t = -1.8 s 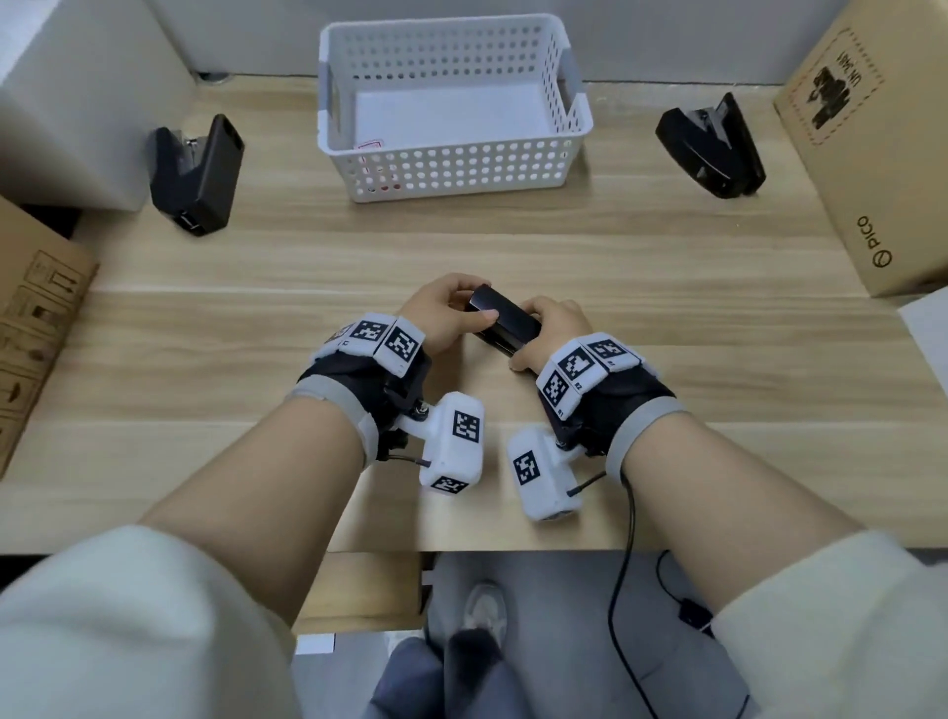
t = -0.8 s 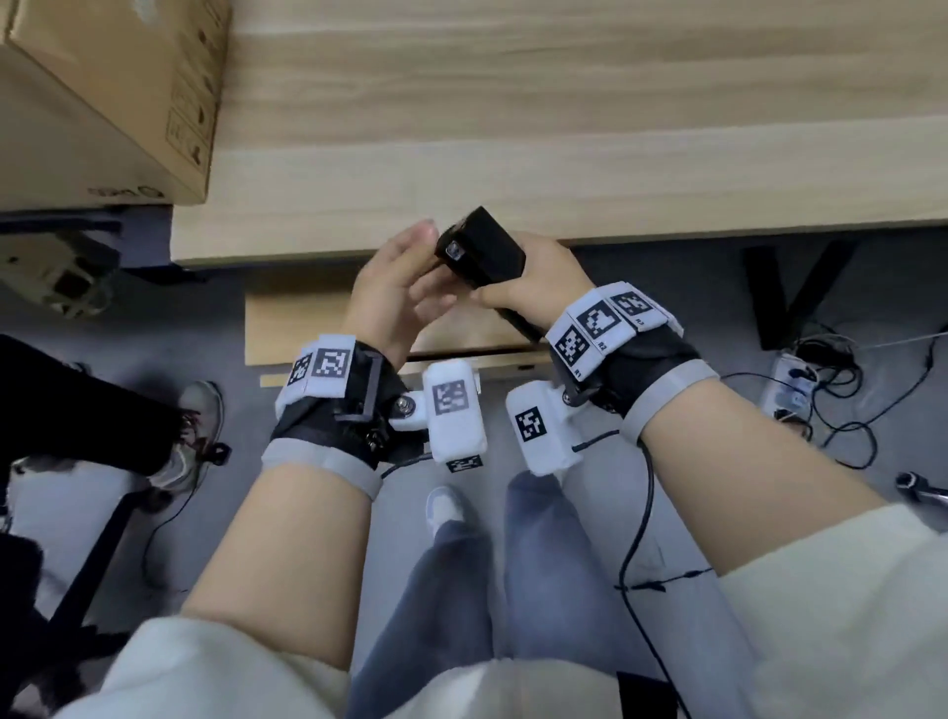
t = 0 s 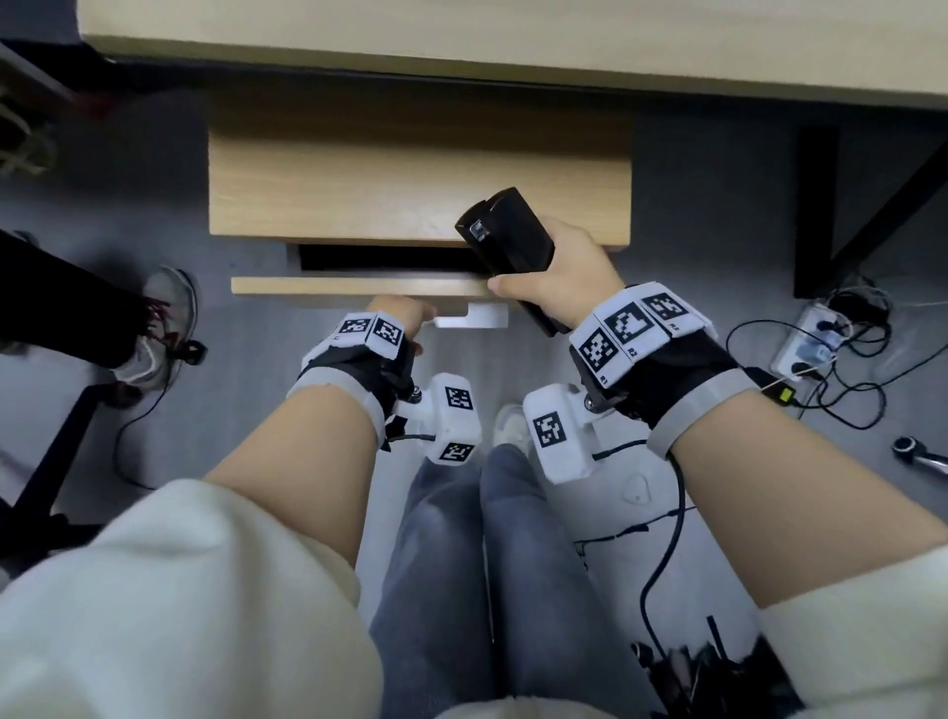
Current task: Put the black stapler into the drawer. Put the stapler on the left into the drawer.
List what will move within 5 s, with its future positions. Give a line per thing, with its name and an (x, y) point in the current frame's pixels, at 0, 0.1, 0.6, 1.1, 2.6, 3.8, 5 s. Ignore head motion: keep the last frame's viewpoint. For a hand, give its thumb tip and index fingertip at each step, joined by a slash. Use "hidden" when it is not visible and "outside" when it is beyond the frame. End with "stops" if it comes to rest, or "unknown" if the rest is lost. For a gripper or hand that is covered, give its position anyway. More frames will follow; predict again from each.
small black stapler: (514, 249) (512, 248) (478, 284) (418, 332) (347, 358) stops
dark gray stapler: hidden hidden hidden hidden hidden outside (346, 249)
wood-front drawer: (415, 288) (415, 312) (421, 400) (415, 437) (457, 469) stops
left hand: (440, 307)/(427, 307) (434, 329)/(426, 334) (389, 386)/(395, 400) (304, 427)/(293, 397) (303, 312)/(320, 308) outside (261, 257)/(294, 238)
right hand: (489, 277)/(498, 237) (487, 278)/(496, 238) (453, 302)/(466, 289) (408, 342)/(410, 335) (350, 294)/(361, 281) outside (370, 326)/(325, 272)

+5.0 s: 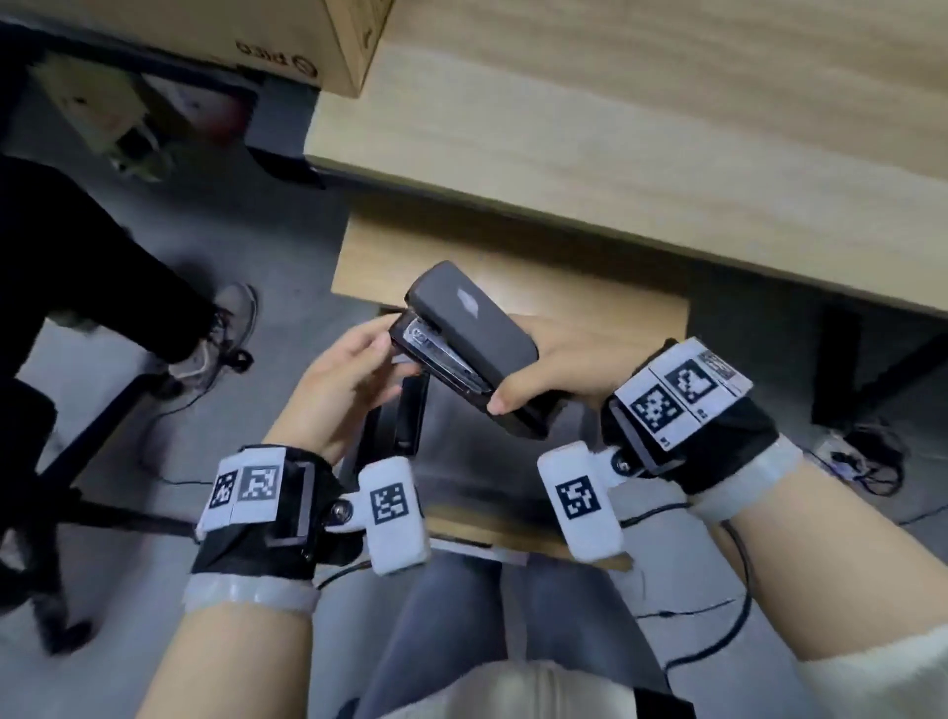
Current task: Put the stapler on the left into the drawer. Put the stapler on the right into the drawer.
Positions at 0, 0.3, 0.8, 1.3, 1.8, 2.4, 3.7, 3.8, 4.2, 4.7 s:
dark gray stapler: (471, 344) (472, 404) (469, 411) (461, 406) (466, 413) stops
glossy black stapler: hidden hidden hidden hidden hidden outside outside outside outside (786, 401)
left hand: (393, 329)/(418, 317) (373, 427)/(362, 393) (379, 481)/(346, 397) (375, 485)/(347, 397) (434, 416)/(441, 409) outside/(854, 51) (920, 161)/(841, 51) (919, 162)/(840, 53) (929, 146)/(867, 81) (546, 366)/(552, 321)
right hand: (485, 413)/(446, 355) (469, 447)/(475, 435) (419, 446)/(473, 411) (438, 445)/(478, 416) (495, 397)/(501, 383) outside outside outside outside (743, 435)/(684, 372)

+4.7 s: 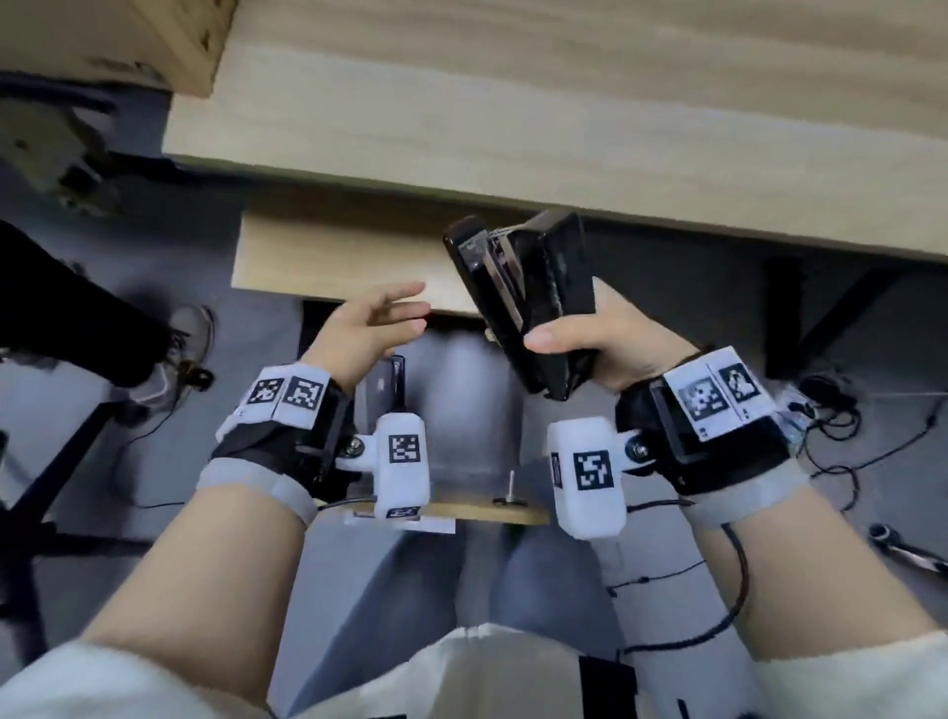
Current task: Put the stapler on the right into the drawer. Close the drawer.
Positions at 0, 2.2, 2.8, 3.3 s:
glossy black stapler: (526, 301) (433, 404) (433, 404) hidden
wood-front drawer: (422, 508) (390, 478) (393, 378) (414, 315)
left hand: (420, 327)/(425, 285) (294, 463)/(306, 461) (295, 375)/(294, 375) (327, 299)/(317, 298)
right hand: (527, 345)/(497, 303) (449, 490)/(447, 500) (455, 375)/(449, 389) (465, 316)/(474, 313)

